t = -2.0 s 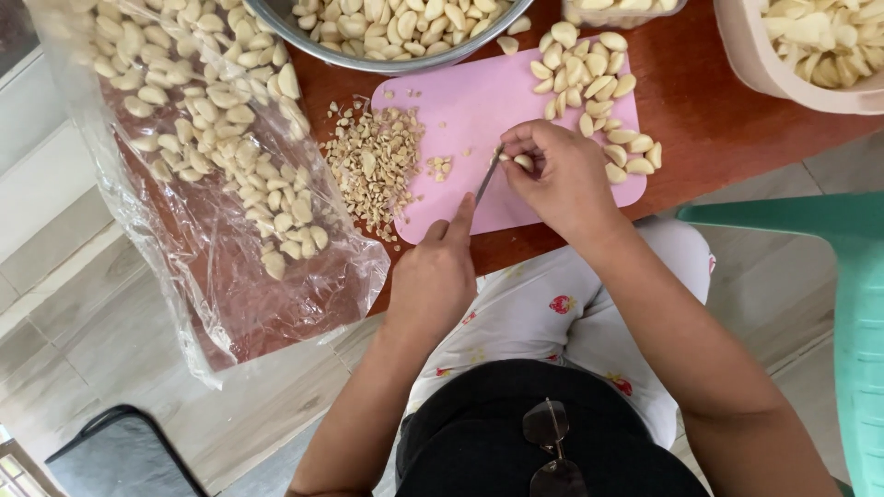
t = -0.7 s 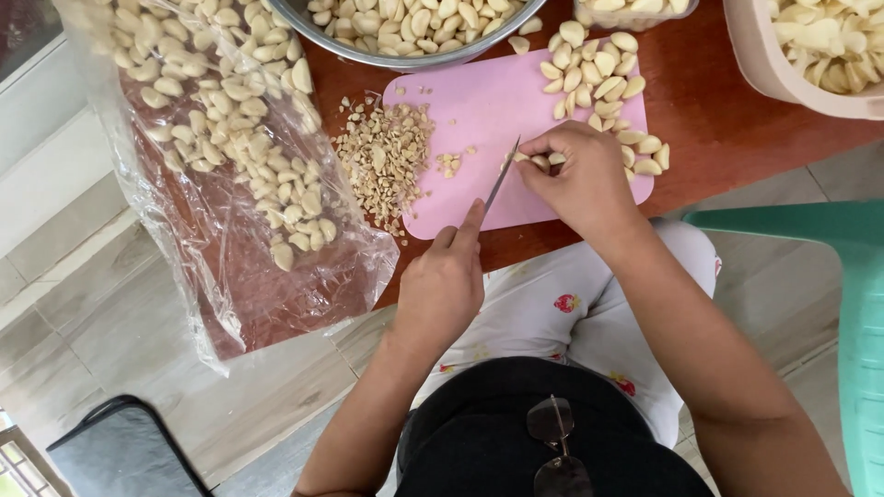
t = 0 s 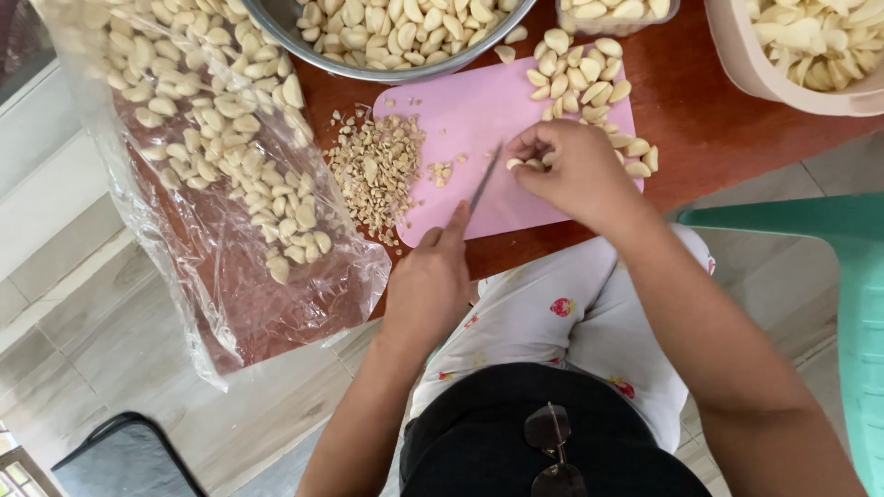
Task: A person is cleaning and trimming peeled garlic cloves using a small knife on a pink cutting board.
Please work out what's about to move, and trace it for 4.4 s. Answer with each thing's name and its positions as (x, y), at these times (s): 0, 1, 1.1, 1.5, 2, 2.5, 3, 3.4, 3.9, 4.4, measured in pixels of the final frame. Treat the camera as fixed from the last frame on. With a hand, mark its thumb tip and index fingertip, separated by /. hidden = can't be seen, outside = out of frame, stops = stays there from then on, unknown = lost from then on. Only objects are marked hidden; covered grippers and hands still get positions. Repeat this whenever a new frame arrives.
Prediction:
small paring knife: (472, 203) (451, 211) (452, 210) (456, 209) (461, 212) (471, 212) (476, 208) (461, 205) stops
peeled garlic clove: hidden (531, 87) (527, 95) (510, 157) (506, 162) (502, 168) (503, 168) (554, 164) hidden hidden
left hand: (458, 254)/(465, 208) (441, 261)/(442, 212) (441, 260)/(442, 211) (444, 258)/(450, 211) (450, 261)/(455, 214) (457, 263)/(462, 217) (461, 260)/(469, 215) (446, 254)/(454, 209) (445, 254)/(445, 207) (444, 257)/(444, 210)
right hand: (515, 173)/(513, 151) (537, 97)/(535, 77) (531, 107)/(529, 87) (529, 156)/(501, 136) (512, 181)/(506, 146) (503, 178)/(498, 160) (504, 177)/(500, 160) (559, 173)/(551, 156) (601, 99)/(586, 89) (573, 93)/(567, 70)

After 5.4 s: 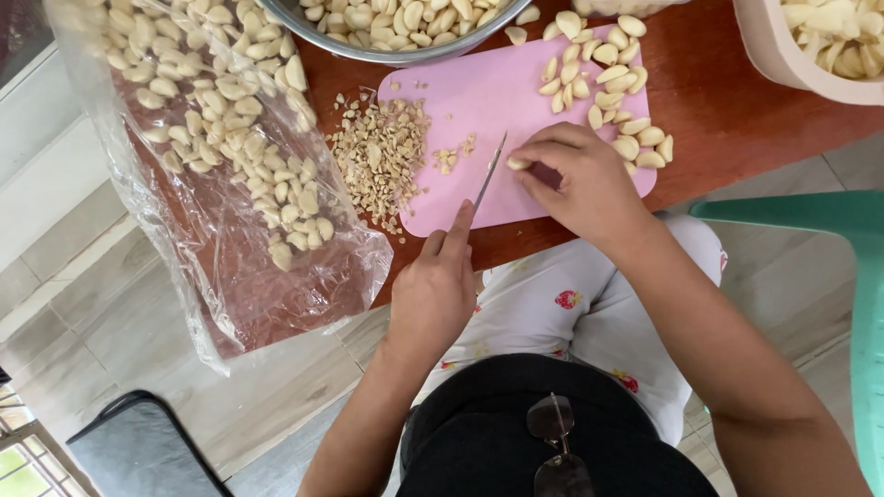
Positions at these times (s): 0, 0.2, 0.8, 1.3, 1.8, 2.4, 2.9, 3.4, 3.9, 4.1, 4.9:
small paring knife: (478, 200) (481, 201) (486, 205) (486, 202) (493, 195) (436, 188) (453, 189) (457, 189) (457, 192) (462, 193) (456, 206)
peeled garlic clove: (518, 162) (516, 161) (516, 165) (521, 163) (520, 163) (609, 162) (653, 144) hidden hidden hidden hidden
peeled garlic clove: hidden hidden hidden hidden hidden hidden hidden (632, 71) (598, 72) (558, 121) (517, 168)
left hand: (462, 254)/(468, 205) (465, 254)/(472, 206) (463, 259)/(477, 208) (463, 264)/(479, 206) (469, 253)/(483, 197) (430, 238)/(429, 193) (443, 241)/(444, 195) (446, 241)/(446, 192) (446, 246)/(446, 196) (450, 247)/(453, 199) (449, 256)/(455, 209)
right hand: (518, 173)/(513, 153) (519, 172)/(514, 162) (519, 170)/(516, 163) (519, 168)/(518, 162) (521, 171)/(519, 163) (611, 170)/(611, 144) (654, 153)/(664, 133) (642, 74)/(633, 59) (603, 75)/(598, 51) (560, 132)/(562, 110) (521, 178)/(516, 164)

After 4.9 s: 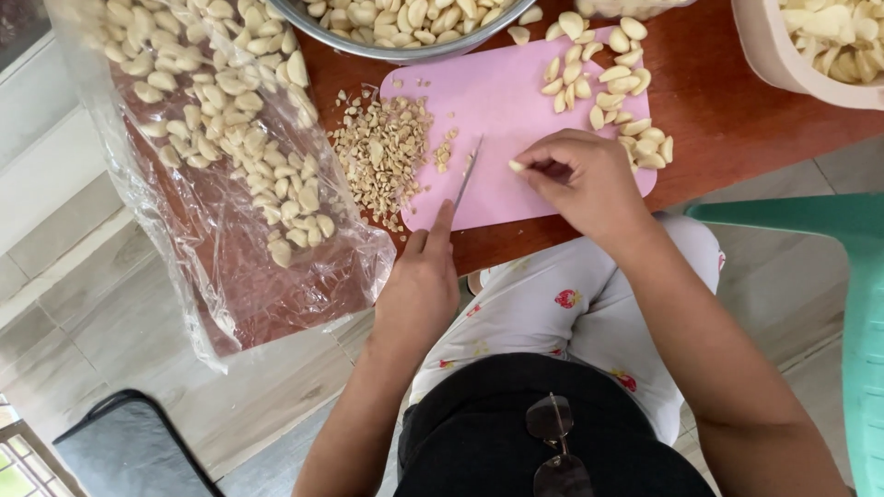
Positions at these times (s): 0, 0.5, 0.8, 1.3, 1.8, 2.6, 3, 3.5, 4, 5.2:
small paring knife: (457, 203) (485, 199) (486, 199) (439, 185) (460, 191) (488, 198) (490, 194) (455, 195) stops
peeled garlic clove: (518, 166) (514, 167) (516, 165) (585, 170) (608, 167) stops
peeled garlic clove: hidden hidden hidden hidden (625, 72) (516, 168) (518, 168) (596, 168) (610, 155) (610, 155)
bunch of peeled garlic cloves: (586, 64) (586, 64) (586, 64) (586, 64) (586, 64) (586, 64) (586, 64) (586, 64) (586, 64) (572, 84)
left hand: (449, 253)/(456, 206) (466, 246)/(477, 199) (468, 247)/(480, 202) (434, 238)/(437, 193) (445, 241)/(449, 193) (467, 249)/(480, 202) (466, 245)/(482, 197) (440, 244)/(448, 199) stops
right hand: (522, 176)/(518, 161) (523, 171)/(512, 165) (523, 172)/(514, 165) (587, 172)/(590, 162) (618, 89)/(628, 67) (529, 174)/(519, 167) (530, 176)/(525, 170) (592, 173)/(594, 165) (615, 122)/(619, 88) (634, 85)/(622, 22)

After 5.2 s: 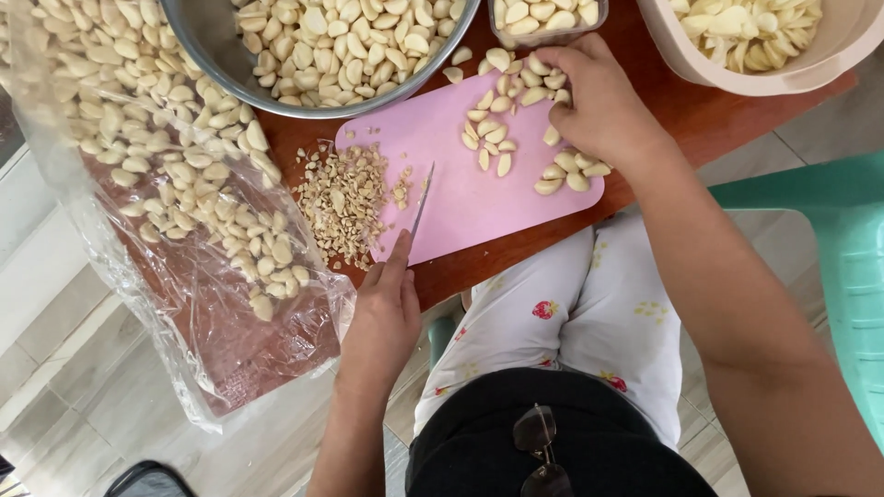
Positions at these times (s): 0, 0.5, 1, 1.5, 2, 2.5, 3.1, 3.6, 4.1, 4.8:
small paring knife: (413, 231) (413, 232) (415, 232) (414, 230) (416, 230) (433, 237) (447, 241) (443, 236) (417, 234) (421, 230)
bunch of peeled garlic cloves: (508, 113) (485, 128) stops
peeled garlic clove: hidden hidden hidden hidden (507, 90) (445, 213) (436, 214) (472, 208) (516, 188) (516, 188)
left hand: (408, 279)/(405, 233) (407, 281)/(404, 237) (410, 281)/(407, 235) (409, 279)/(406, 235) (411, 279)/(408, 233) (426, 286)/(427, 244) (433, 291)/(439, 246) (433, 282)/(435, 239) (411, 283)/(408, 238) (415, 282)/(412, 236)
right hand: (561, 107)/(539, 54) (524, 114)/(490, 89) (565, 131)/(540, 122) (498, 83)/(482, 72) (514, 92)/(520, 82) (474, 212)/(470, 191) (474, 204)/(472, 202) (498, 205)/(494, 197) (492, 133)/(470, 124) (495, 124)/(482, 101)

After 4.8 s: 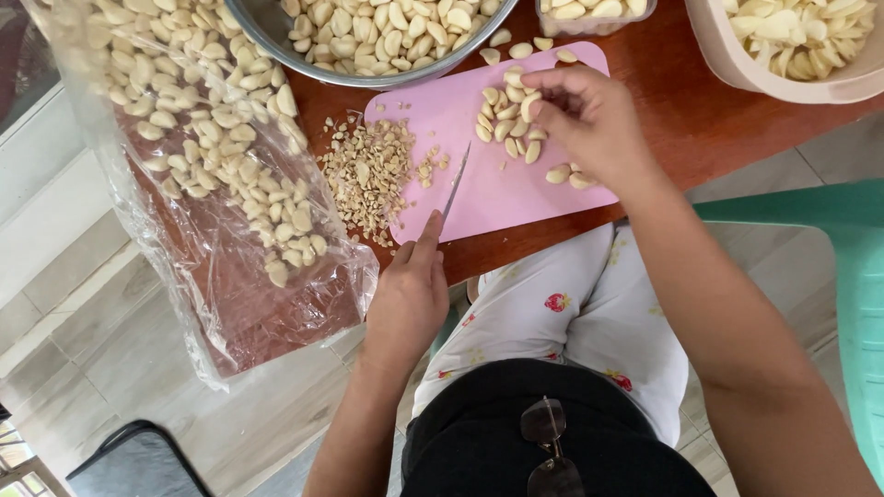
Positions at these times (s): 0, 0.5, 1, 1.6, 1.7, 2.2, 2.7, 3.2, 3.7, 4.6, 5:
small paring knife: (446, 210) (453, 208) (456, 215) (467, 218) (468, 218) (469, 219) (444, 225) (452, 224) (451, 223) (452, 225) (450, 231)
peeled garlic clove: (530, 106) (513, 151) (494, 184) (492, 184) (493, 185) (495, 183) (513, 174) (538, 162) (544, 151) hidden hidden
left hand: (436, 262)/(436, 215) (442, 261)/(445, 215) (445, 267)/(447, 221) (450, 270)/(458, 225) (450, 271)/(459, 225) (446, 279)/(463, 225) (441, 262)/(438, 209) (447, 264)/(435, 208) (446, 264)/(433, 211) (446, 265)/(433, 212) (446, 271)/(431, 218)
right hand: (533, 108)/(522, 83) (513, 167)/(514, 135) (499, 196)/(496, 175) (497, 191)/(491, 180) (498, 191)/(491, 181) (499, 188)/(496, 184) (521, 171)/(506, 152) (541, 174)/(538, 137) (543, 169)/(554, 118) unknown

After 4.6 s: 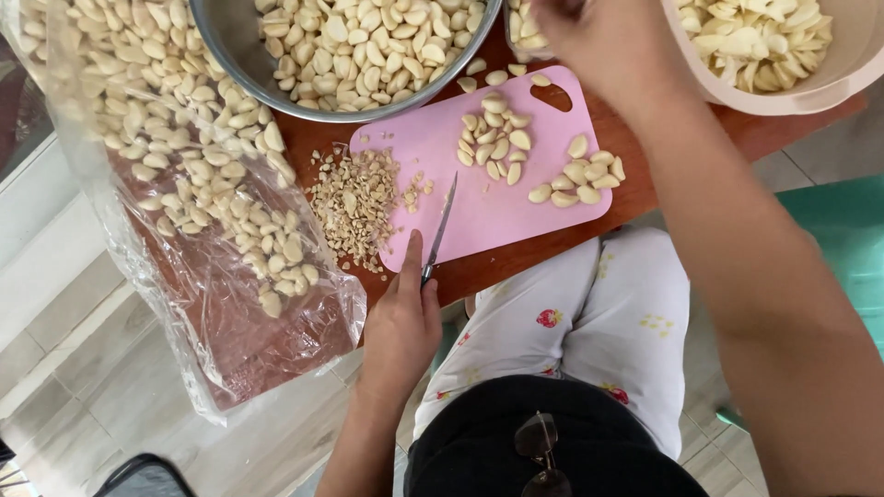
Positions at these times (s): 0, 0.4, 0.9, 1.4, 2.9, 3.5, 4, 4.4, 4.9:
peeled garlic clove: hidden hidden (507, 97) (517, 105) (468, 211) (469, 208) (477, 206) (498, 195) (504, 190)
left hand: (432, 287)/(416, 237) (432, 293)/(415, 243) (433, 290)/(416, 239) (432, 283)/(411, 236) (435, 304)/(432, 256) (431, 304)/(433, 255) (421, 296)/(419, 249) (411, 299)/(407, 253) (411, 300)/(407, 252)

